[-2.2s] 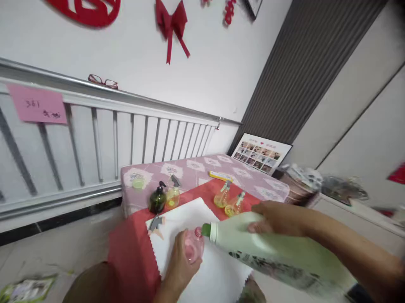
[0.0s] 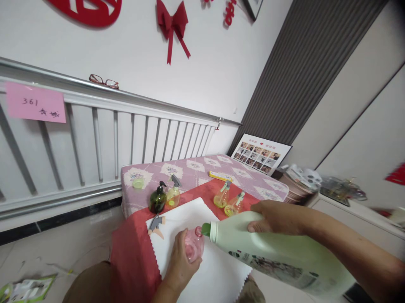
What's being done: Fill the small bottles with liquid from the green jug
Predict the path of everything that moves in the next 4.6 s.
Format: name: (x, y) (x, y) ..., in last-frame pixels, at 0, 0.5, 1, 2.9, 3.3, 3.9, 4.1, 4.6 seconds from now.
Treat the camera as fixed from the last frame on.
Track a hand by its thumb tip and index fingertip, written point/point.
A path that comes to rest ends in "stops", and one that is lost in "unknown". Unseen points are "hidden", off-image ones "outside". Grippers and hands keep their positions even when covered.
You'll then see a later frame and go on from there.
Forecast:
pale green detergent jug: (278, 251) (277, 249) (274, 243) (227, 213) (228, 213) stops
grey and peach spray head: (156, 223) (156, 223) (156, 223) (160, 218) (167, 210) (180, 194) (187, 193) (208, 222)
left hand: (194, 257)/(185, 229) (194, 257)/(185, 230) (192, 259)/(182, 230) (163, 217)/(162, 223) unknown
right hand: (249, 226)/(257, 225) (250, 226)/(257, 225) (261, 234)/(258, 234) (232, 226)/(233, 227) (233, 227)/(234, 226) (233, 227)/(233, 227) (233, 228)/(234, 227) (237, 231)/(240, 227)

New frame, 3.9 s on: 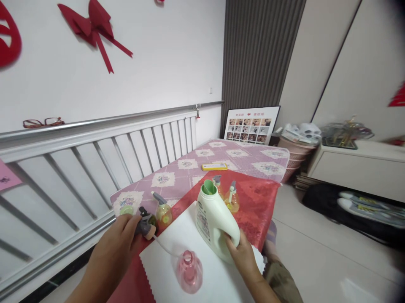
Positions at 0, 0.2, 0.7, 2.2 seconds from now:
grey and peach spray head: (146, 228) (152, 226) (189, 246) (188, 251)
left hand: (137, 229)/(140, 218) (144, 227)/(150, 218) (181, 245)/(185, 243) (193, 264)/(189, 247)
right hand: (226, 233)/(228, 231) (226, 234)/(228, 231) (230, 238)/(234, 229) (186, 257)/(184, 252)

